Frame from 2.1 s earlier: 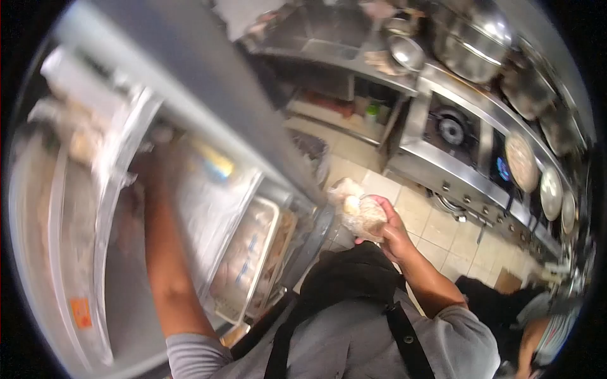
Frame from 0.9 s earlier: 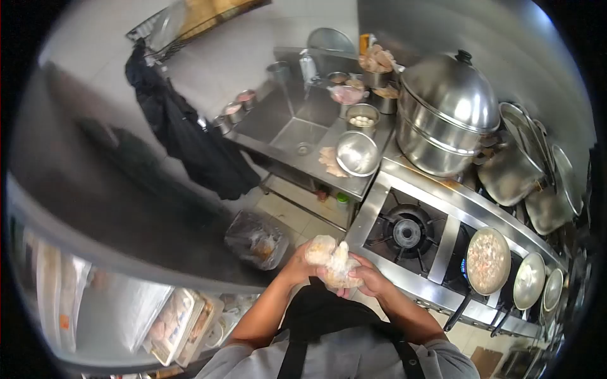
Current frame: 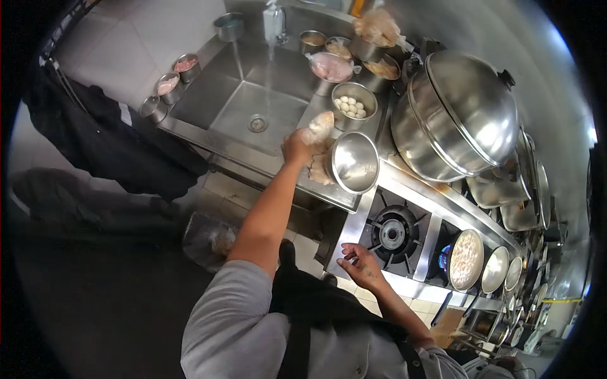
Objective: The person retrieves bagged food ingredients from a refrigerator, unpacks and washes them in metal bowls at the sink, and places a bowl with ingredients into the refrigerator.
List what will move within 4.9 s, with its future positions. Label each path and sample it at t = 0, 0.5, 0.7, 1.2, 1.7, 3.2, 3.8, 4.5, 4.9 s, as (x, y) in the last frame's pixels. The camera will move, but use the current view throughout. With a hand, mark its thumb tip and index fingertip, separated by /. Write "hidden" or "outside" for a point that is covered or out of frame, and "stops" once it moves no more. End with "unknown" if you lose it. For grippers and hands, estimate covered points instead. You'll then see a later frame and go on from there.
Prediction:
left hand: (315, 141)/(301, 128) (288, 280)/(280, 273) outside unknown
right hand: (340, 260)/(346, 245) (349, 297)/(342, 286) (341, 314)/(334, 305) (301, 360)/(294, 353) outside (320, 329)/(316, 320) (265, 371)/(259, 364) (279, 341)/(278, 335) outside

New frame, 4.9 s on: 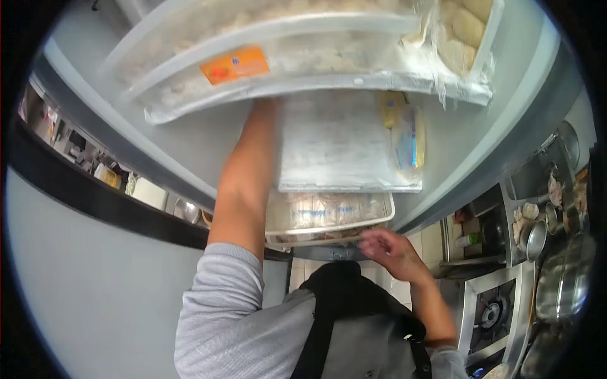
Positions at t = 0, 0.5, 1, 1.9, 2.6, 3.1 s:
right hand: (368, 247)/(365, 235) (307, 68)/(303, 67) (300, 64)/(297, 65) (294, 74)/(292, 77) (381, 195)/(376, 194) (385, 210)/(379, 207)

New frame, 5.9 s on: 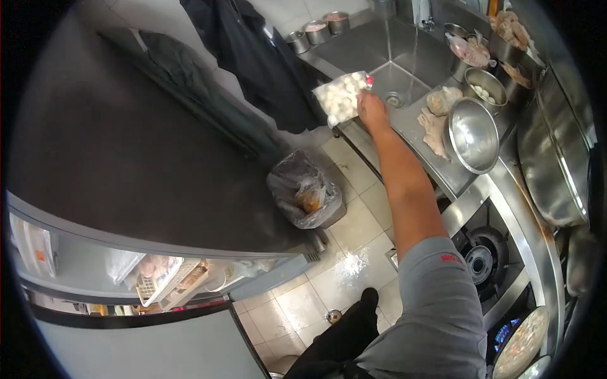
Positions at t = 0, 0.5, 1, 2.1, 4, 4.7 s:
clear bag of white balls: hidden (375, 108) (353, 193) (353, 193) (360, 199) (381, 102)

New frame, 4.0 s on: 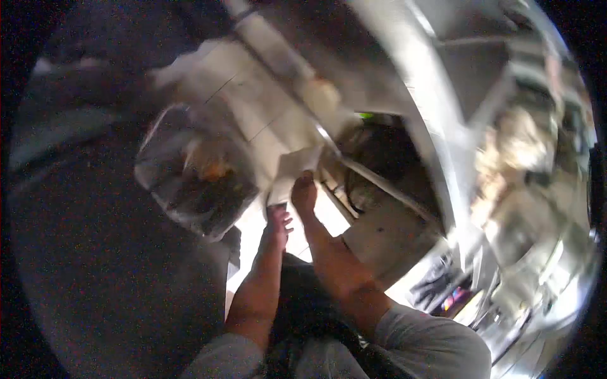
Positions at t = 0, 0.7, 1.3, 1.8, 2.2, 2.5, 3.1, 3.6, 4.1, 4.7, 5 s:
clear bag of white balls: (292, 172) (493, 215) (497, 199) (480, 188) (480, 180) stops
left hand: (276, 209)/(282, 207) (535, 244)/(518, 186) (428, 218)/(409, 192) (284, 326)/(274, 320) outside outside outside outside outside outside outside
right hand: (297, 175)/(298, 179) (546, 287)/(546, 280) (557, 236)/(552, 228) (551, 242)/(551, 224) outside (301, 371)/(293, 360) outside/(168, 374) (160, 378)/(151, 372) outside outside unknown

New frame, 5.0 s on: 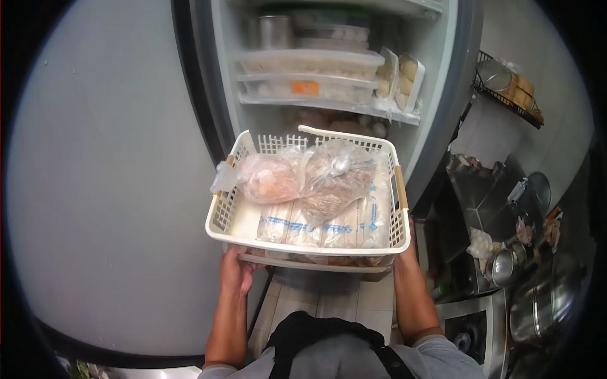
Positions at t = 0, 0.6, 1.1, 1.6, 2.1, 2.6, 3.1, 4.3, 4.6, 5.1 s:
white basket stacked on a food tray: (308, 201) (314, 151) (316, 151) (324, 150) (324, 150) hidden hidden hidden hidden hidden
gray refrigerator door: (109, 199) (109, 199) (109, 199) (105, 195) (195, 260) (362, 219) (379, 179) hidden hidden hidden
steel mixing bowl: (502, 267) (502, 267) (502, 267) (502, 267) (502, 267) (502, 267) (502, 267) (512, 179) (501, 193) (498, 219)
left hand: (241, 247)/(247, 233) (282, 186)/(257, 179) (186, 349)/(179, 332) (102, 348)/(100, 332) outside/(220, 372) (405, 300)/(411, 284) (426, 251)/(427, 242) (506, 180)/(506, 178) (498, 186)/(496, 184) (495, 206)/(495, 204)
right hand: (409, 211)/(387, 208) (389, 181)/(386, 180) (323, 179)/(327, 182) (298, 315)/(304, 311) (317, 343)/(325, 345) (408, 318)/(407, 320) (459, 316)/(457, 317) (515, 252)/(517, 256) (521, 242)/(526, 245) (510, 256)/(515, 255)

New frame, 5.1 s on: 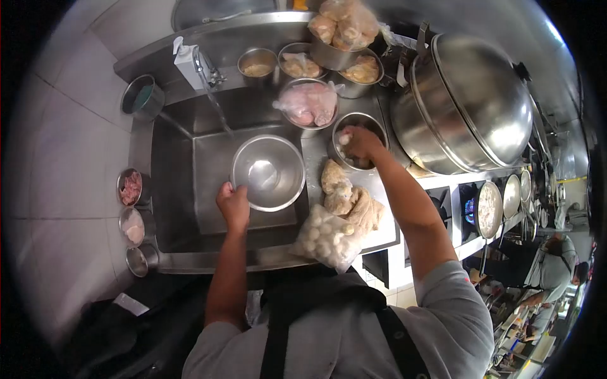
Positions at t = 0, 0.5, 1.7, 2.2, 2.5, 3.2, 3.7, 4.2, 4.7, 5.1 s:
steel mixing bowl: (267, 172) (293, 175) (305, 185) (264, 194) (236, 204) (190, 232) (216, 229) (309, 76) (314, 78) (314, 78)
cylindrical steel container: (358, 140) (358, 140) (358, 140) (358, 145) (361, 147) (228, 180) (360, 159) (370, 158) stops
handful of white balls: (347, 139) (302, 173) (312, 191) (266, 201) (237, 210) (197, 234) (225, 231) (312, 85) (318, 80) (318, 80)
left hand: (242, 184)/(239, 190) (270, 186)/(268, 188) (278, 198)/(274, 198) (243, 207)/(240, 205) (218, 216)/(216, 216) (184, 253)/(179, 257) (198, 248)/(192, 247) (280, 82)/(277, 78) (287, 90)/(281, 104) (320, 221)/(308, 219)
right hand: (345, 149)/(344, 132) (300, 157)/(296, 137) (352, 138)/(343, 134) (367, 172)/(367, 159) (371, 173)/(372, 169) (266, 164)/(253, 166) (379, 169)/(378, 167) (378, 198)/(384, 184) (356, 244)/(367, 224) (353, 242)/(366, 224)

